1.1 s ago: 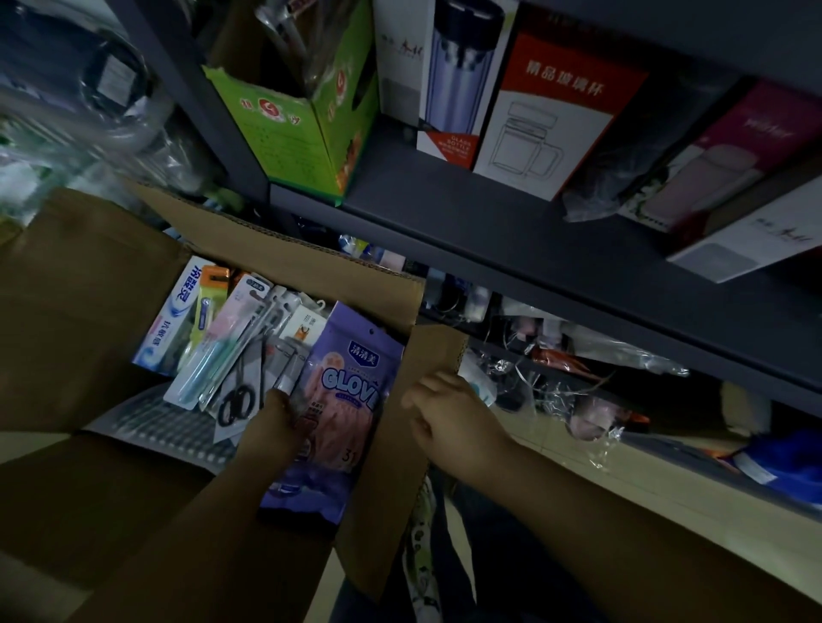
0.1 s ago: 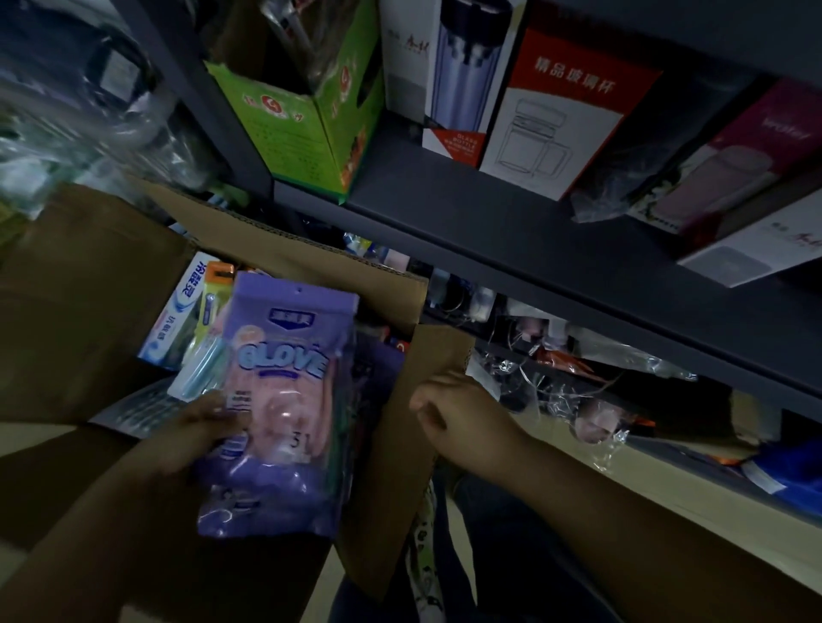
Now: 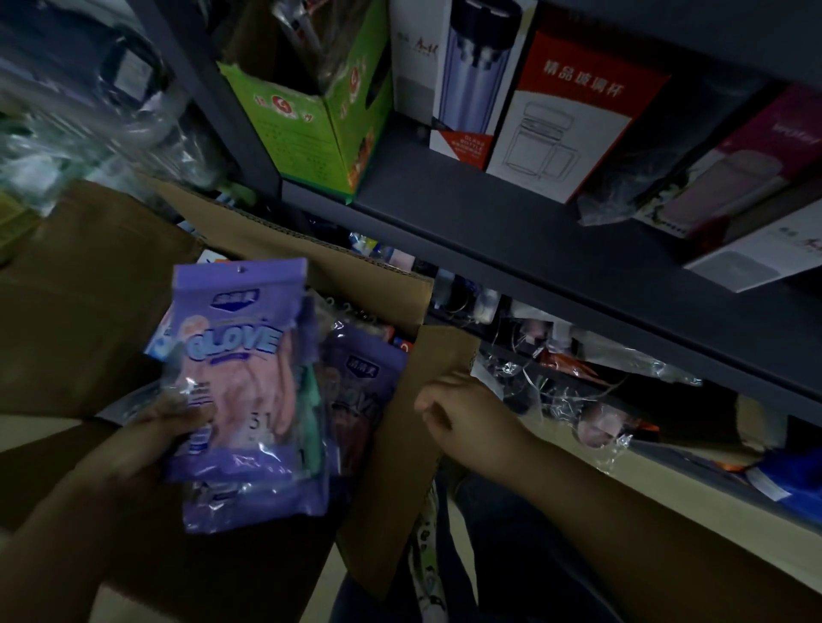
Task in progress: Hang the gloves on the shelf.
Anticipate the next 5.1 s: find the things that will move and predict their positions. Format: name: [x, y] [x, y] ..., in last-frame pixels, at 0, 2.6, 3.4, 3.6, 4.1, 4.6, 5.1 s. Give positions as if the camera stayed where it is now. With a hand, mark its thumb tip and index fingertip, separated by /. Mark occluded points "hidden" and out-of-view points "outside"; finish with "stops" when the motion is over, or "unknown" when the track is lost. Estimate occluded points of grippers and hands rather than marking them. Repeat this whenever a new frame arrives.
bunch of purple rubber glove packs: hidden hidden hidden [137, 360] [291, 413] [306, 408] [306, 408]
right hand: [430, 403]/[418, 406] [440, 417]/[432, 425] [406, 423]/[394, 422] [424, 430]/[407, 394] [430, 422]/[420, 378] [386, 386]/[376, 365] [348, 431]/[338, 416]

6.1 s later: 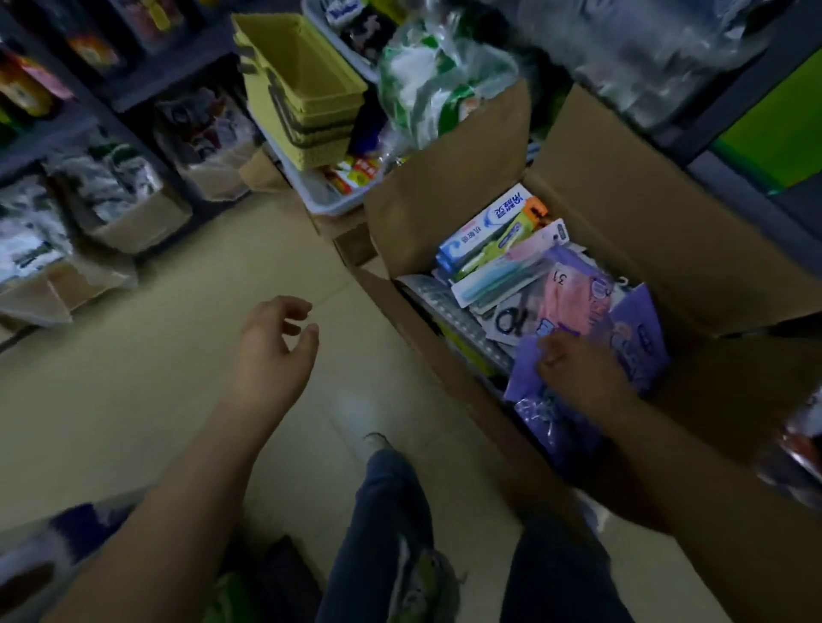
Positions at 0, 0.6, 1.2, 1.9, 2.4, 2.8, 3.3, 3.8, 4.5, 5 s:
bunch of purple rubber glove packs: [584, 347] [585, 337] [650, 334] [653, 251] stops
carded black-handled scissors: [549, 322] [549, 322] [549, 322] [549, 322] [541, 308] [581, 284] [565, 207] [603, 341] [510, 226] [508, 244]
carded black-handled scissors: [573, 332] [573, 332] [573, 332] [573, 332] [558, 315] [610, 292] [597, 204] [670, 358] [550, 241] [540, 274]
carded black-handled scissors: [514, 315] [514, 315] [514, 315] [514, 315] [514, 305] [547, 272] [512, 188] [459, 195] [489, 203] [492, 223]
left hand: [311, 319]/[308, 302] [375, 225]/[383, 213] [511, 280]/[510, 275] [484, 271]/[494, 264] [469, 258]/[471, 257] [518, 244]/[515, 246] [518, 187]/[531, 181] [459, 199]/[476, 194] [521, 198]/[518, 208] [515, 258]/[524, 247]
right hand: [542, 362]/[542, 361] [532, 367]/[537, 330] [607, 359]/[601, 351] [544, 317]/[583, 340] [509, 300]/[525, 327] [558, 281]/[569, 278] [561, 196]/[548, 192] [648, 348]/[640, 348] [527, 227]/[524, 231] [557, 274]/[569, 282]

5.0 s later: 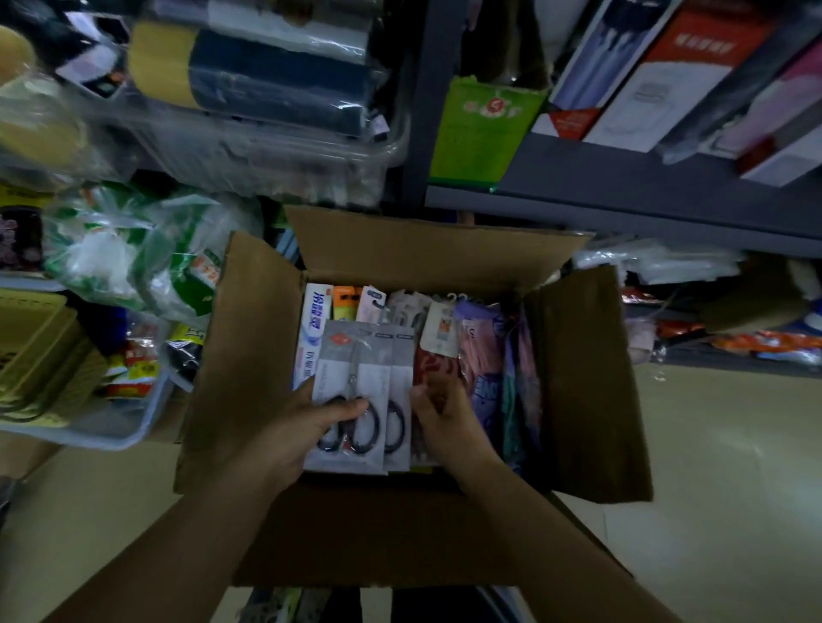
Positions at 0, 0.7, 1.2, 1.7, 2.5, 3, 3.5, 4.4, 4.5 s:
bunch of purple rubber glove packs: [491, 372] [486, 372] [268, 380] [268, 380] hidden hidden hidden hidden hidden
carded black-handled scissors: [352, 398] [334, 407] [169, 332] [104, 256] outside hidden hidden hidden hidden
carded black-handled scissors: [399, 401] [378, 403] [239, 299] [152, 212] outside hidden hidden hidden hidden
carded black-handled scissors: [321, 392] hidden hidden [21, 296] outside hidden hidden hidden hidden
left hand: [369, 409]/[365, 380] [358, 406]/[349, 382] [194, 334]/[189, 299] [48, 245]/[85, 218] outside unknown
right hand: [412, 385]/[424, 374] [485, 391]/[531, 359] [186, 337]/[200, 302] [141, 274]/[166, 256] outside unknown

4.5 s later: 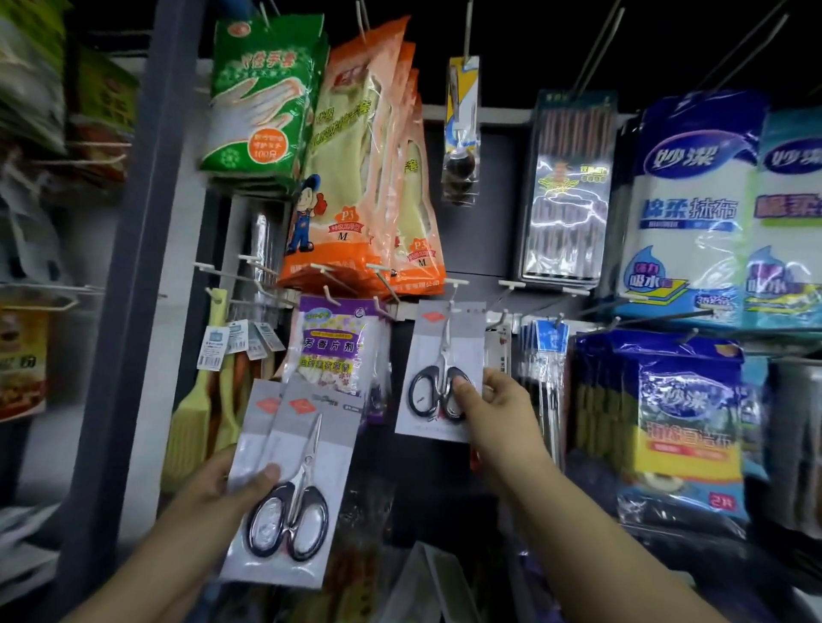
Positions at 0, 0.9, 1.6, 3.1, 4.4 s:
carded black-handled scissors: [298, 486] [342, 505] [444, 368] [447, 375] hidden
carded black-handled scissors: [257, 447] [296, 463] [293, 485] [360, 499] [436, 363]
left hand: [282, 470]/[285, 446] [321, 487]/[326, 474] [281, 452]/[296, 453] [347, 468]/[363, 470] [277, 496]/[288, 501]
right hand: [454, 379]/[455, 375] [419, 472]/[441, 477] [468, 356]/[471, 374] [377, 508]/[372, 517] [453, 361]/[449, 385]

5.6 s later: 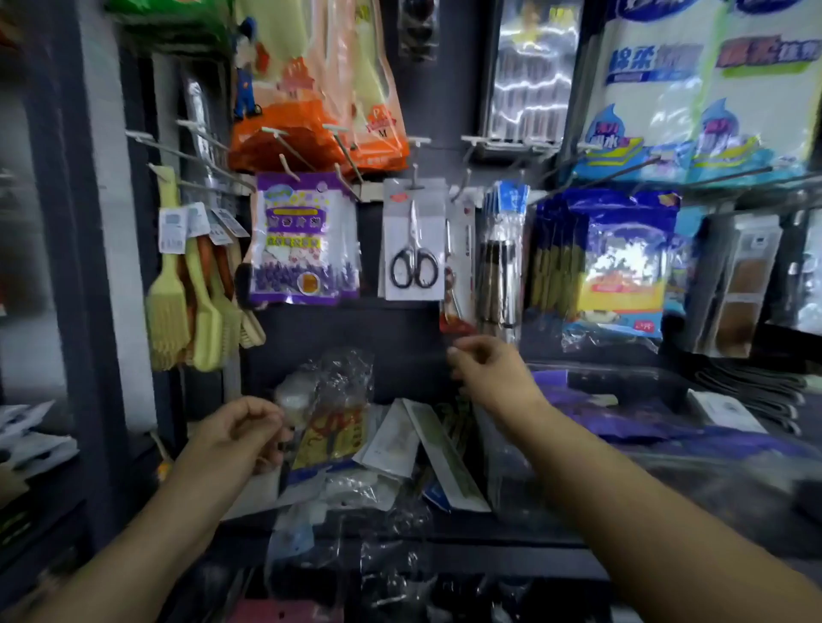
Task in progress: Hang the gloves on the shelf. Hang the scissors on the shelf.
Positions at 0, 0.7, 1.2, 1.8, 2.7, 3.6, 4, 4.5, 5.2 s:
left hand: [277, 416]/[291, 422] outside outside outside outside outside outside outside outside
right hand: [447, 351]/[451, 350] outside outside outside outside outside outside outside outside

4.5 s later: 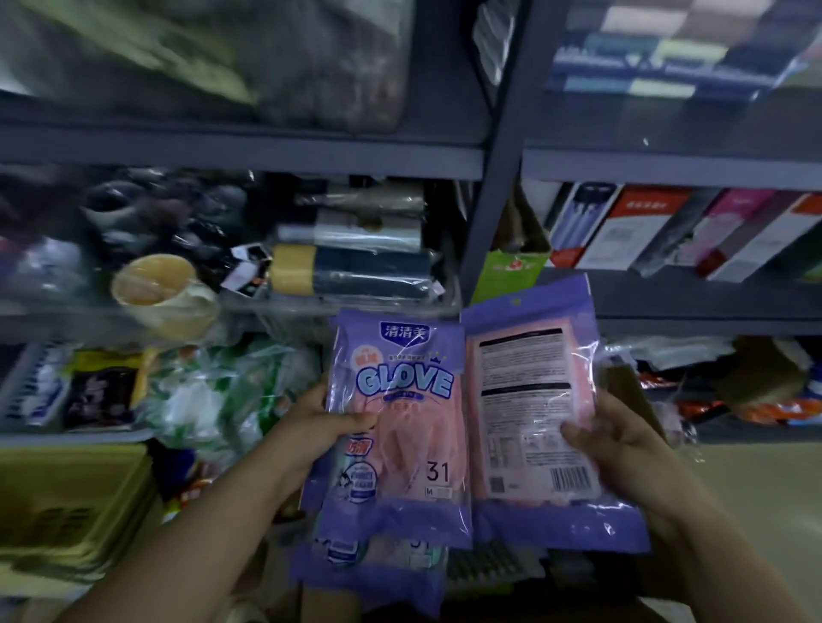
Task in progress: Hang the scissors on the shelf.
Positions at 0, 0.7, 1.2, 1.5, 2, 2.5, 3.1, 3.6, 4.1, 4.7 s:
bunch of purple rubber glove packs: [392, 443] [123, 315] outside outside outside outside outside outside outside outside
purple pack of pink gloves: [537, 414] [423, 250] outside outside outside outside hidden hidden hidden hidden
left hand: [377, 422]/[370, 389] [51, 338]/[100, 254] outside outside outside outside outside outside outside outside
right hand: [553, 437]/[544, 404] [457, 255]/[434, 204] outside outside outside outside outside outside outside outside

